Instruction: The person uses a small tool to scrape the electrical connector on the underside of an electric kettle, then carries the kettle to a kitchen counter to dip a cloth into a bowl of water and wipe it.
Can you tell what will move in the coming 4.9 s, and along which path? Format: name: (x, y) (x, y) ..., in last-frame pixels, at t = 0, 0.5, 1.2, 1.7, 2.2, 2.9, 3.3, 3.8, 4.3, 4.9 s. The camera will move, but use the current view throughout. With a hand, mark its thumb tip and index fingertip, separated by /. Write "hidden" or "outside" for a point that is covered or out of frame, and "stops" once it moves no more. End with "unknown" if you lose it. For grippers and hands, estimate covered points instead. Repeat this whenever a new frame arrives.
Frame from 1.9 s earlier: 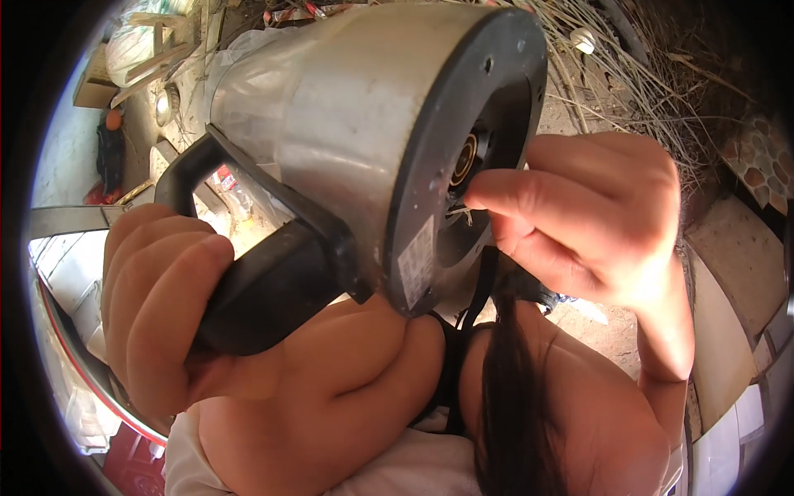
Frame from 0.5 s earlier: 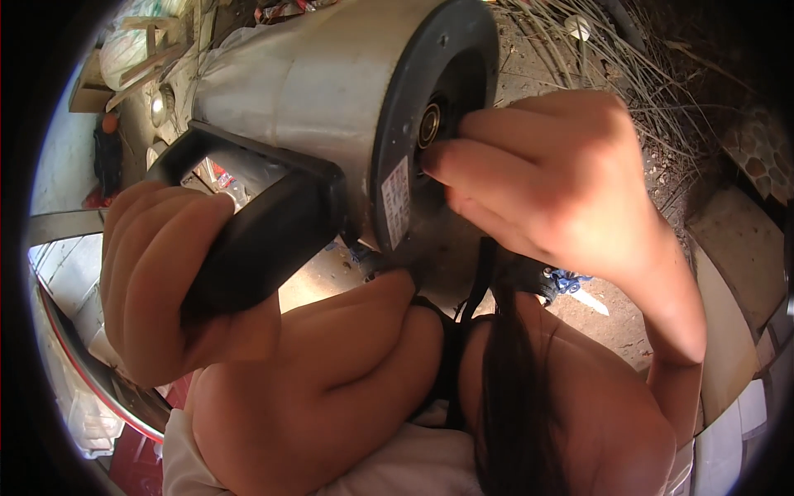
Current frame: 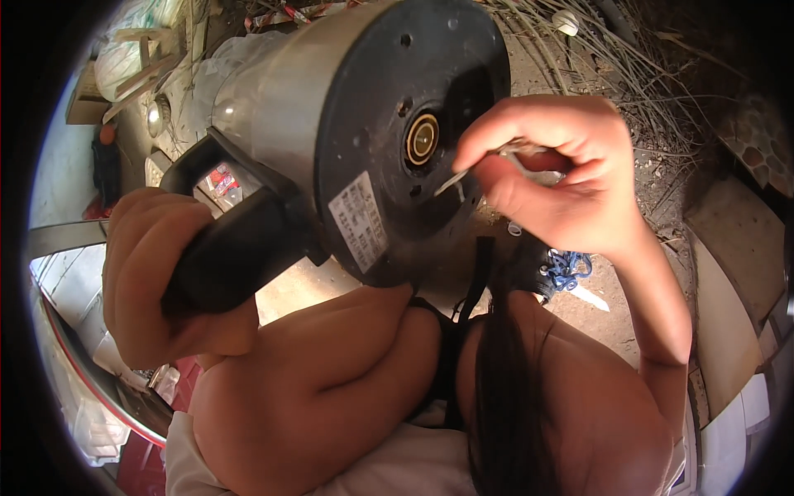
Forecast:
glass and steel electric kettle: (347, 136) (364, 144) (351, 125) (335, 138) (303, 178) (487, 159) (542, 189) (448, 146) (453, 149) (456, 152)
small thin stick: (478, 165) (494, 165) (504, 154) (554, 155) (557, 294) hidden hidden hidden hidden hidden
left hand: (205, 218)/(162, 191) (178, 230)/(133, 207) (174, 253)/(137, 200) (168, 248)/(143, 223) (142, 244)/(154, 230) (359, 162)/(364, 155) (467, 197)/(456, 207) (410, 183)/(413, 181) (416, 189)/(412, 193) (361, 175)/(360, 170)
right hand: (493, 172)/(469, 174) (531, 165)/(520, 161) (535, 157)/(526, 151) (565, 152)/(567, 138) (548, 229)/(538, 226) (637, 157)/(544, 86) (653, 163)/(596, 107) (442, 56)/(429, 71) (464, 59)/(438, 76) (559, 124)/(504, 90)

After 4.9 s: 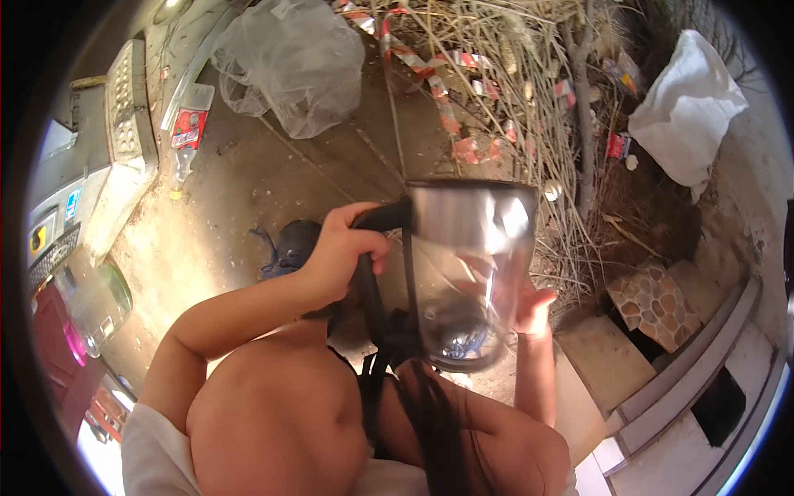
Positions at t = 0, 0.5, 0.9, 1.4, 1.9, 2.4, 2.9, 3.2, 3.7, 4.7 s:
glass and steel electric kettle: (465, 270) (516, 319) (613, 284) hidden hidden hidden outside outside outside outside
left hand: (384, 248)/(382, 241) (387, 330)/(398, 304) (487, 272)/(535, 180) unknown
right hand: (540, 289)/(500, 231) (556, 305)/(544, 249) (577, 286)/(580, 236) (649, 418)/(648, 404) outside outside outside outside outside outside

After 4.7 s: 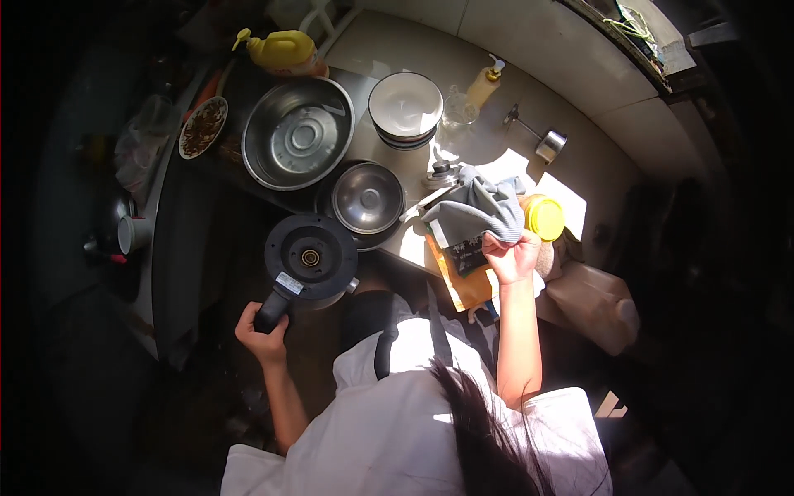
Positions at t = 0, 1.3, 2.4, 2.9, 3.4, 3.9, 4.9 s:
glass and steel electric kettle: (310, 264) (194, 229) (194, 252) (161, 214) (159, 197) (172, 197) (175, 142)
gray cloth: (478, 208) (374, 154) (323, 203) (296, 176) (294, 163) (311, 138) (312, 166)
left hand: (282, 314)/(268, 315) (181, 271)/(172, 271) (184, 306)/(174, 305) (153, 258)/(147, 260) (147, 238)/(143, 239) (158, 237)/(153, 240) (159, 196)/(156, 192)
right hand: (515, 228)/(515, 217) (370, 151)/(397, 127) (332, 188)/(342, 170) (301, 178)/(317, 165) (307, 161)/(321, 151) (301, 149)/(307, 141) (309, 151)/(316, 148)

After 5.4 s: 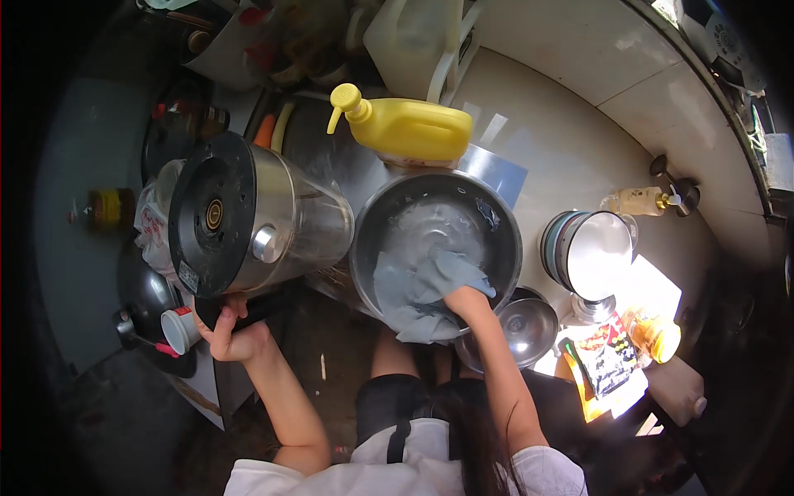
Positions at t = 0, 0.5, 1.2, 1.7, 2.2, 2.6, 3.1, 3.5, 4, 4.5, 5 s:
glass and steel electric kettle: (258, 221) (238, 120) (295, 106) (302, 119) (285, 121) (285, 121) (285, 121) (285, 121) (311, 119) (243, 109) (292, 327)
gray cloth: (428, 291) (426, 289) (427, 297) (429, 275) (455, 254) (465, 280) (460, 269) (435, 269) (444, 271) (495, 354) outside
left hand: (222, 314)/(210, 285) (195, 188)/(193, 175) (241, 139)/(246, 121) (250, 146)/(254, 120) (235, 171)/(224, 140) (457, 309)/(413, 217) (413, 269)/(421, 238) (367, 259)/(380, 232) (266, 147)/(258, 127) (182, 142)/(176, 142) (200, 393)/(173, 385)
right hand: (425, 272)/(429, 262) (444, 289)/(445, 282) (438, 264)/(441, 261) (440, 264)/(443, 250) (517, 264)/(489, 231) (508, 290)/(480, 259) (508, 268)/(480, 246) (474, 269)/(459, 259) (485, 281)/(469, 264) (552, 367)/(527, 319) outside

